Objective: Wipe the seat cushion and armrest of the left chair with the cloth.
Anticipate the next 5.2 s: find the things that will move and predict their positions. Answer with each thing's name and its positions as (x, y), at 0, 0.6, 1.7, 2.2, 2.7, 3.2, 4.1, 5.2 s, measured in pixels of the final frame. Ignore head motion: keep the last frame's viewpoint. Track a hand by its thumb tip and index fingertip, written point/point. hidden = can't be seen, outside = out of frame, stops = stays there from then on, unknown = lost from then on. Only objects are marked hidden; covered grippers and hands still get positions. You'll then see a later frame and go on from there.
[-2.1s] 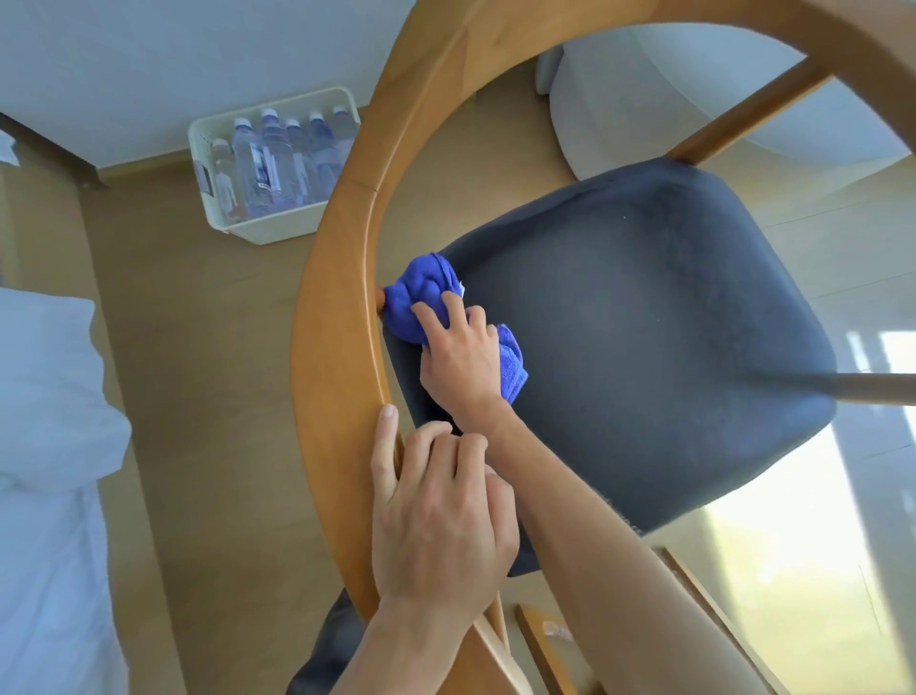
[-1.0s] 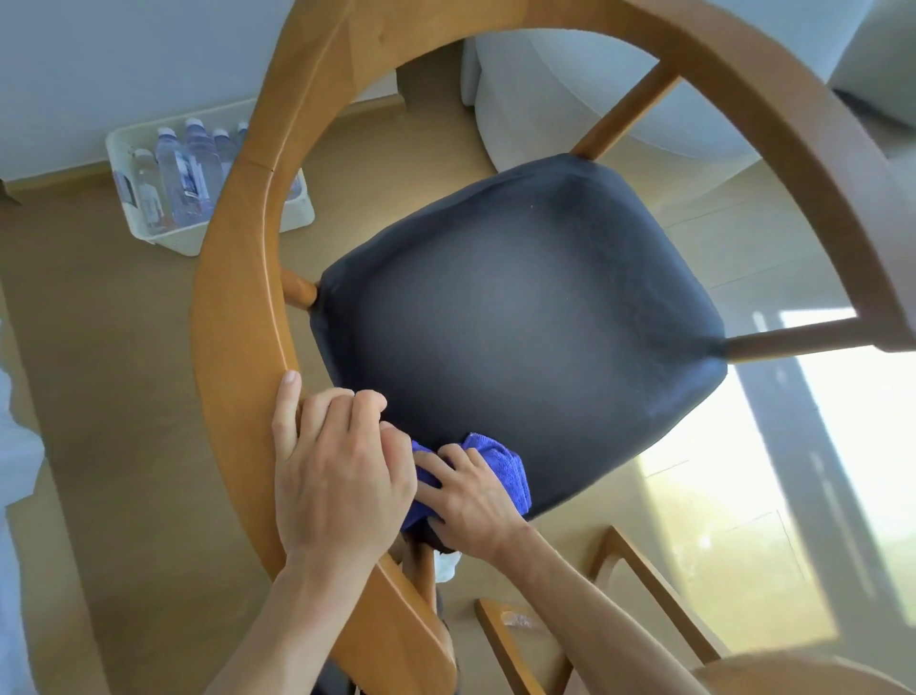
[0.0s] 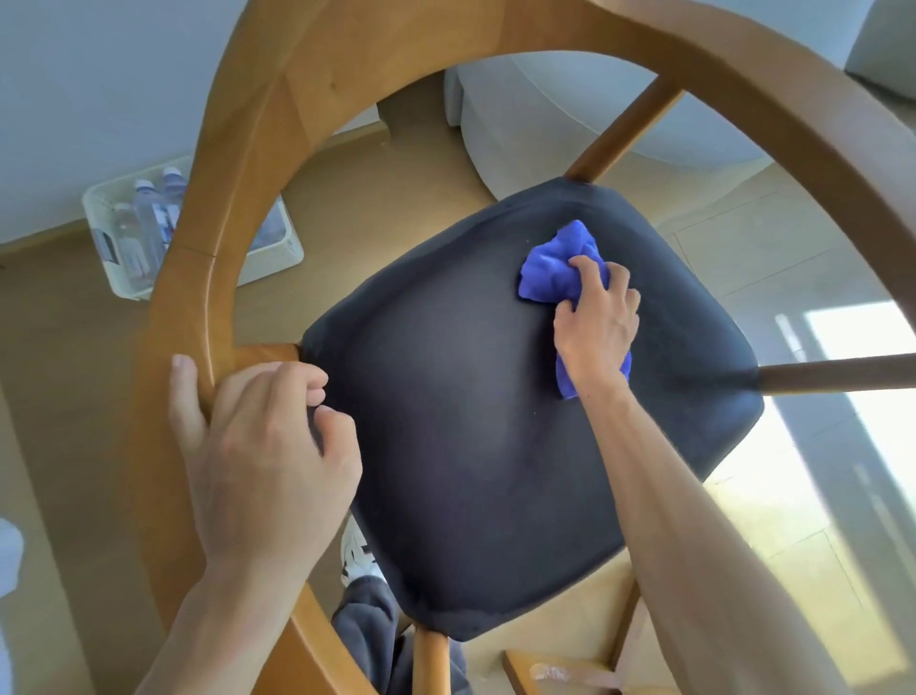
blue cleaning cloth: (572, 289) (403, 269) (696, 346) (656, 446) (522, 498) (661, 367) (506, 493) outside
left hand: (310, 405)/(317, 396) (323, 415)/(320, 403) (532, 413)/(508, 379) (528, 471)/(522, 449) (468, 459)/(462, 460) (455, 470)/(449, 463) (448, 484)/(427, 446) (1, 525)/(132, 512)
right hand: (580, 303)/(582, 262) (412, 304)/(396, 276) (697, 362)/(705, 328) (632, 472)/(651, 433) (490, 528)/(491, 489) (656, 378)/(666, 342) (474, 524)/(474, 475) outside

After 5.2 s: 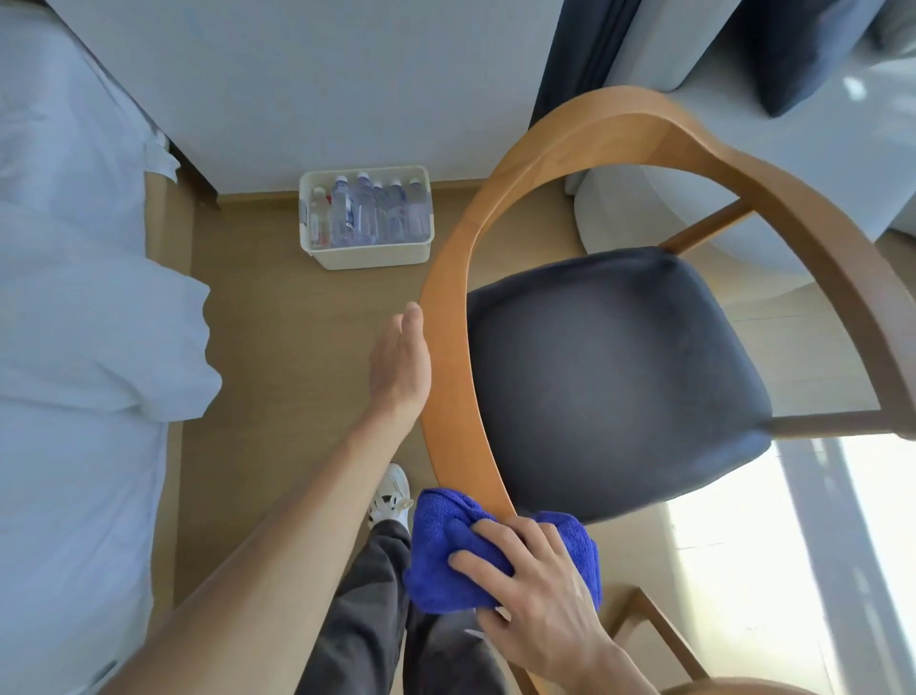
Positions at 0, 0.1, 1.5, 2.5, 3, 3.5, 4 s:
blue cleaning cloth: (487, 553) (481, 538) (444, 293) (443, 310) (486, 174) (590, 85) (664, 94)
left hand: (410, 305)/(429, 330) (405, 302)/(419, 325) (375, 226)/(393, 245) (407, 269)/(424, 278) (450, 204)/(464, 223) (507, 192)/(485, 185) (562, 162)/(538, 123)
right hand: (486, 597)/(454, 563) (479, 574)/(452, 543) (431, 326)/(427, 288) (443, 341)/(435, 297) (478, 195)/(476, 164) (584, 86)/(593, 50) (671, 84)/(683, 59)

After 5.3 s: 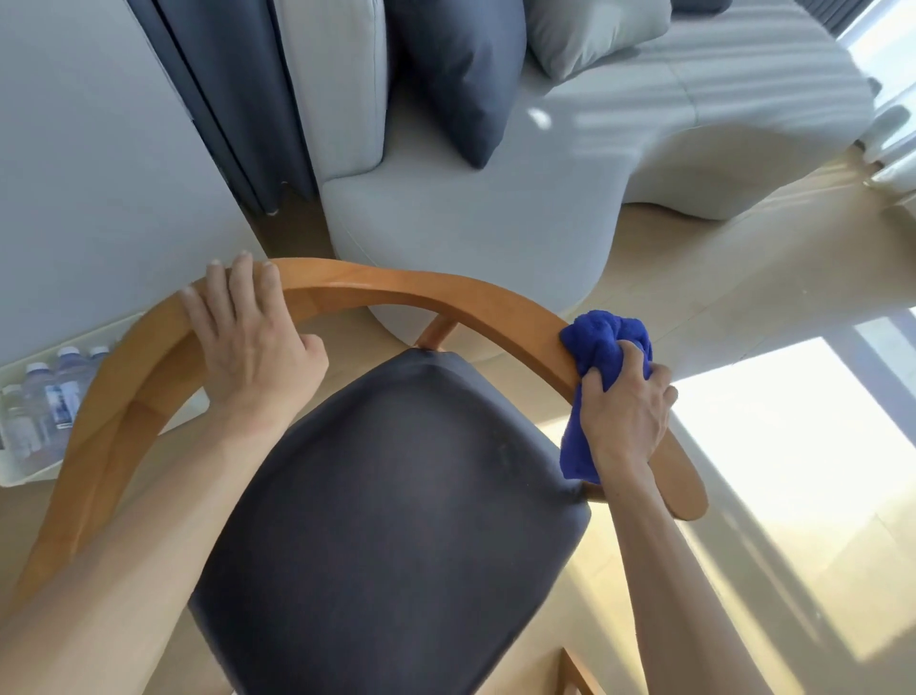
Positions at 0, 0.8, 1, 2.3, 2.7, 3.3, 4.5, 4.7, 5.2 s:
blue cleaning cloth: (601, 375) (695, 510) (678, 592) (540, 445) (541, 450) (542, 458) (486, 647) (458, 682) outside
left hand: (295, 343)/(264, 275) (503, 374)/(512, 317) (521, 383)/(545, 325) (540, 391)/(545, 353) (529, 389)/(544, 352) (529, 393)/(542, 353) (537, 458)/(546, 393) (493, 520)/(498, 463) (385, 602)/(386, 553)
right hand: (600, 369)/(621, 346) (701, 499)/(725, 477) (690, 570)/(712, 555) (519, 417)/(531, 409) unknown

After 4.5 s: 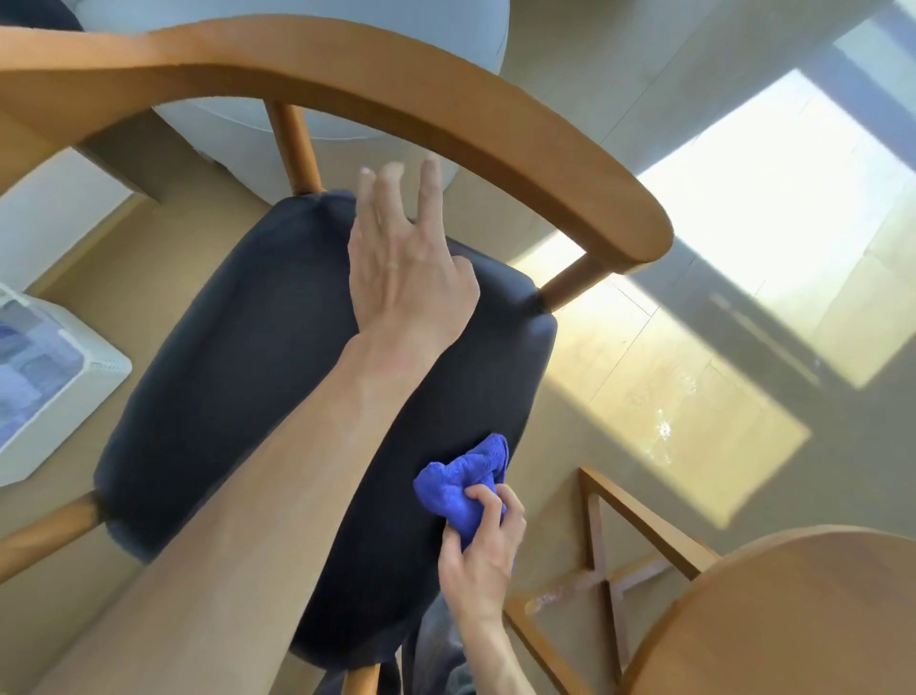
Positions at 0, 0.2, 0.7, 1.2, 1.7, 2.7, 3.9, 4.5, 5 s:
blue cleaning cloth: (467, 487) (445, 528) (389, 592) (428, 466) (491, 325) (367, 599) (427, 541) (333, 633) (270, 548)
left hand: (439, 251)/(421, 153) (410, 348)/(397, 279) (321, 480)/(310, 430) (294, 517)/(281, 473) (292, 520)/(276, 480) (243, 551)/(223, 508) (242, 548)/(221, 508) (231, 561)/(221, 513) (160, 558)/(166, 514)
right hand: (454, 527)/(465, 491) (429, 568)/(440, 534) (385, 630)/(377, 586) (426, 482)/(419, 448) (491, 330)/(492, 294) (306, 635)/(282, 606) (432, 580)/(418, 546) (293, 690)/(255, 681) unknown

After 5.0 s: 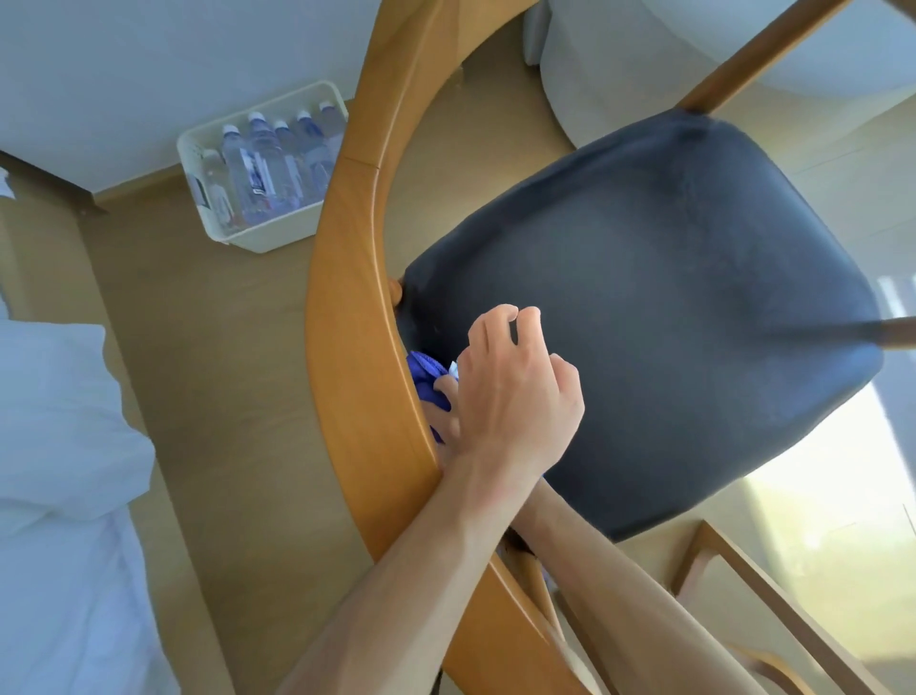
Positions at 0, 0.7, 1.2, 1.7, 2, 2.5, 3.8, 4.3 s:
blue cleaning cloth: (541, 407) (517, 273) (498, 411) (550, 506) (668, 369) (770, 299) (580, 400) (790, 329)
left hand: (552, 352)/(534, 322) (398, 225)/(417, 200) (417, 223)/(422, 200) (439, 254)/(438, 228) (445, 250)/(436, 224) (443, 250)/(434, 224) (459, 274)/(442, 237) (466, 275)/(443, 240)

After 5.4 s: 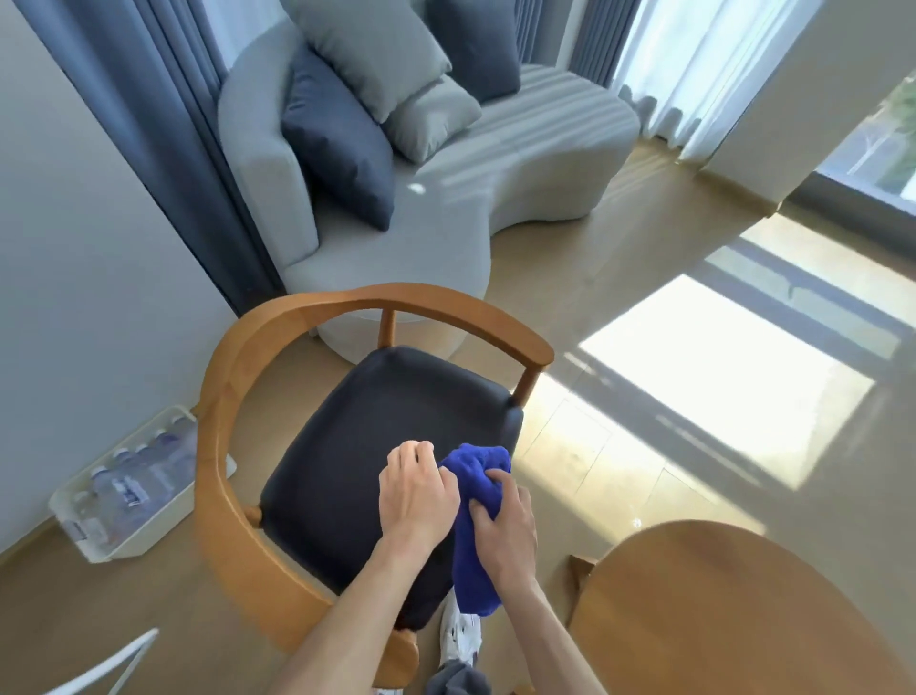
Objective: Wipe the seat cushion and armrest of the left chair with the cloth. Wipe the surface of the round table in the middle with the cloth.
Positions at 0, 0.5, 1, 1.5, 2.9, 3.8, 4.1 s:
blue cleaning cloth: (477, 509) (582, 611) outside outside outside (618, 648) outside
left hand: (436, 463)/(427, 441) (546, 552)/(537, 525) outside outside (558, 626)/(574, 639) (562, 629)/(573, 652) (563, 638)/(570, 639)
right hand: (479, 501)/(481, 473) (596, 608)/(611, 576) outside outside outside (597, 640)/(622, 617) outside/(616, 683)

